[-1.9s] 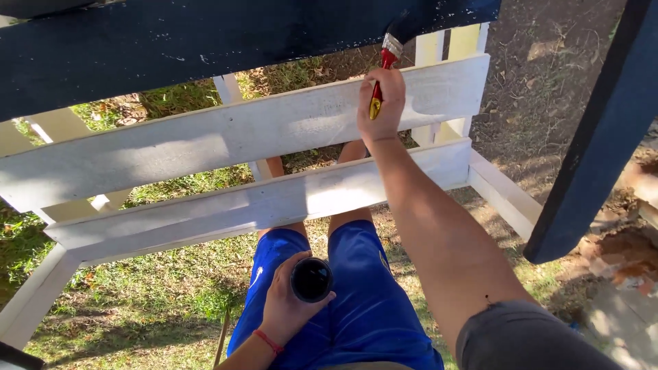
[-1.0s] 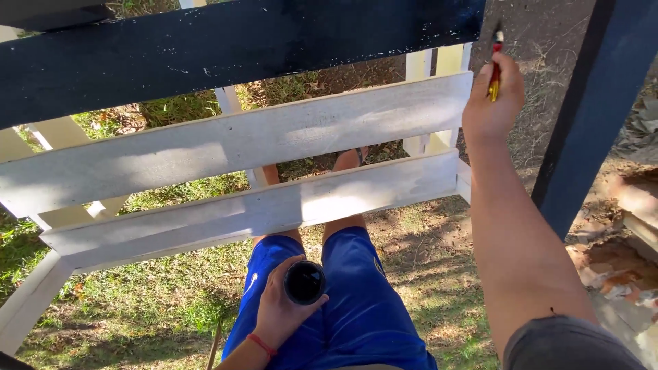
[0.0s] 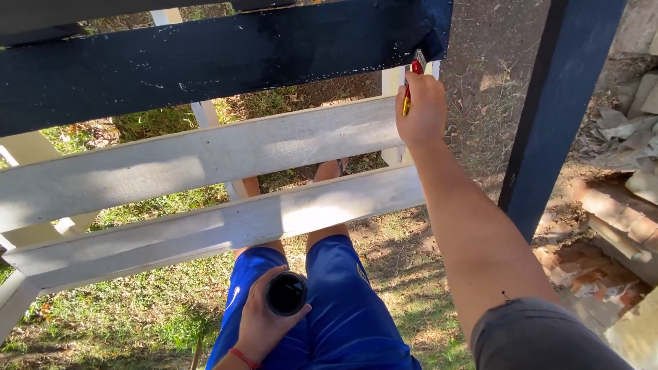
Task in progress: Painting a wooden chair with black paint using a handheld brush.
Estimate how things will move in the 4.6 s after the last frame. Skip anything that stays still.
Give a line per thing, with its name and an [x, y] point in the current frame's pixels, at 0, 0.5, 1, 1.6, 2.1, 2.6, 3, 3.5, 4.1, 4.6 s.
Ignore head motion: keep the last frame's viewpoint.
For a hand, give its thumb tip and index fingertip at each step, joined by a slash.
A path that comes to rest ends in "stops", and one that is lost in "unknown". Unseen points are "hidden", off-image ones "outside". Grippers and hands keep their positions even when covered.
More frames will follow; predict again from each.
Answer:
paintbrush with red and yellow handle: [415, 70] [404, 75] [396, 56] [396, 64] [299, 90] [179, 220] [448, 318] outside outside outside
black paint jar: [286, 294] [285, 293] [284, 296] [286, 295] [276, 308] outside outside outside hidden hidden
left hand: [309, 308]/[282, 269] [307, 306]/[282, 268] [306, 310]/[280, 271] [306, 308]/[280, 271] [296, 321]/[265, 283] outside/[149, 347] outside outside unknown
right hand: [402, 84]/[407, 73] [395, 93]/[395, 81] [393, 79]/[393, 65] [399, 75]/[392, 69] [296, 111]/[290, 97] [188, 239]/[180, 213] [444, 320]/[439, 320] outside outside outside

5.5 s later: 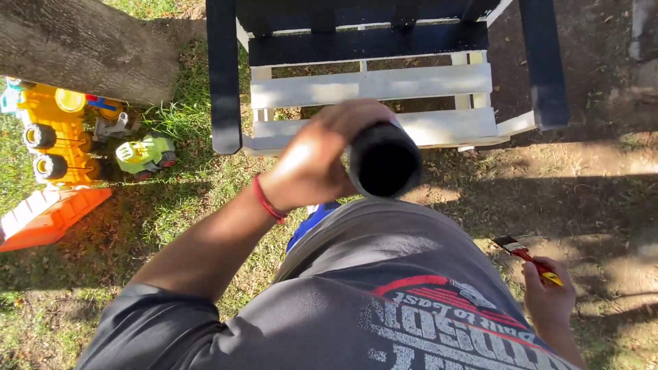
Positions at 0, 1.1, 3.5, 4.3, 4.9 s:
paintbrush with red and yellow handle: [524, 256] hidden hidden [603, 84] [612, 57]
black paint jar: [383, 156] [420, 76] [475, 55] [453, 33] [449, 24]
left hand: [384, 185]/[384, 116] [434, 80]/[420, 6] [463, 60]/outside [463, 55]/outside [449, 66]/outside

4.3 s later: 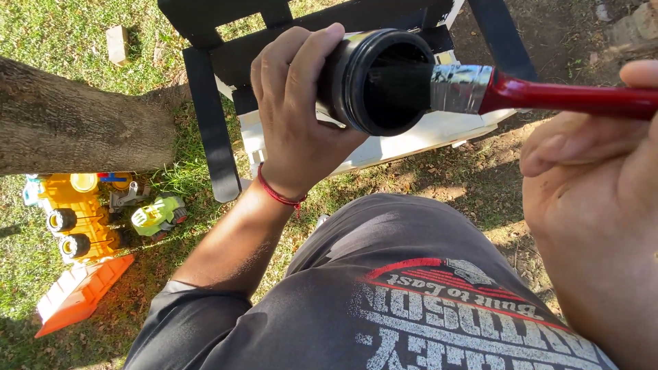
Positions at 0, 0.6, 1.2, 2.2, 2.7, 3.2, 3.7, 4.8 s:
paintbrush with red and yellow handle: [514, 92] [516, 68] [527, 32] [467, 52] [442, 73] [453, 66] [452, 58] [458, 67]
black paint jar: [368, 82] [372, 68] [315, 105] [400, 145] [409, 163] [405, 164] stops
left hand: [386, 94]/[336, 37] [387, 99]/[351, 36] [325, 127]/[306, 90] [412, 153]/[393, 135] [416, 172]/[407, 154] [412, 173]/[403, 155] stops
right hand: outside/[614, 84] [634, 46]/[570, 46] [574, 35]/[537, 42] [493, 49]/[482, 52] [460, 73]/[455, 69] [459, 61]/[459, 63] [456, 54]/[455, 56] [466, 60]/[468, 63]

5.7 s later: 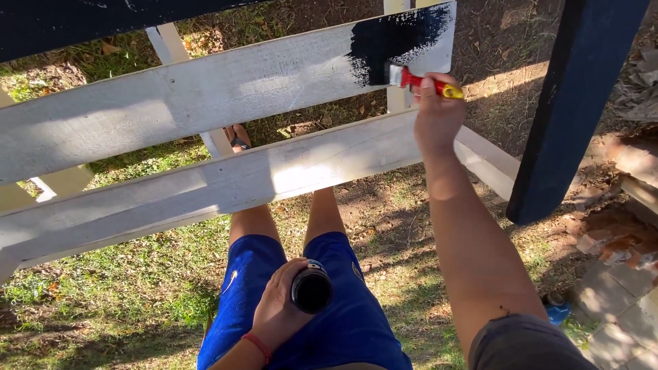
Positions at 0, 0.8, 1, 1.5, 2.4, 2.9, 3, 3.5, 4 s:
paintbrush with red and yellow handle: [411, 80] [419, 83] [470, 58] [445, 49] [444, 62] [368, 76] [353, 71] [457, 28] [460, 23]
right hand: [423, 78]/[420, 76] [429, 88]/[427, 83] [489, 71]/[481, 67] [455, 67]/[457, 57] [452, 67]/[454, 67] [373, 71]/[374, 74] [369, 70]/[368, 70] [459, 38]/[457, 42] [475, 18]/[477, 22]

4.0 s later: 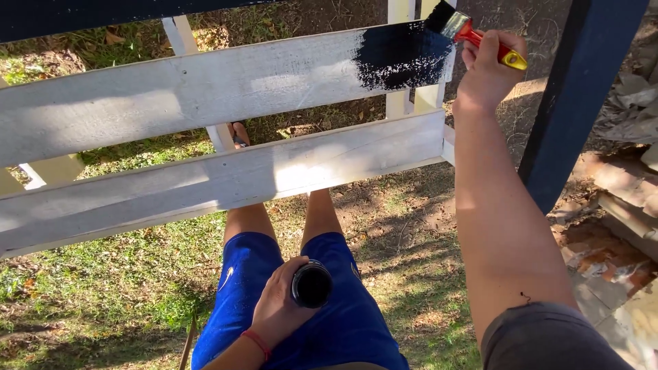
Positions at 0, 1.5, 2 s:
paintbrush with red and yellow handle: [470, 35] [475, 48] [479, 37]
right hand: [485, 31]/[485, 35] [492, 46]/[490, 51] [500, 44]/[496, 50]

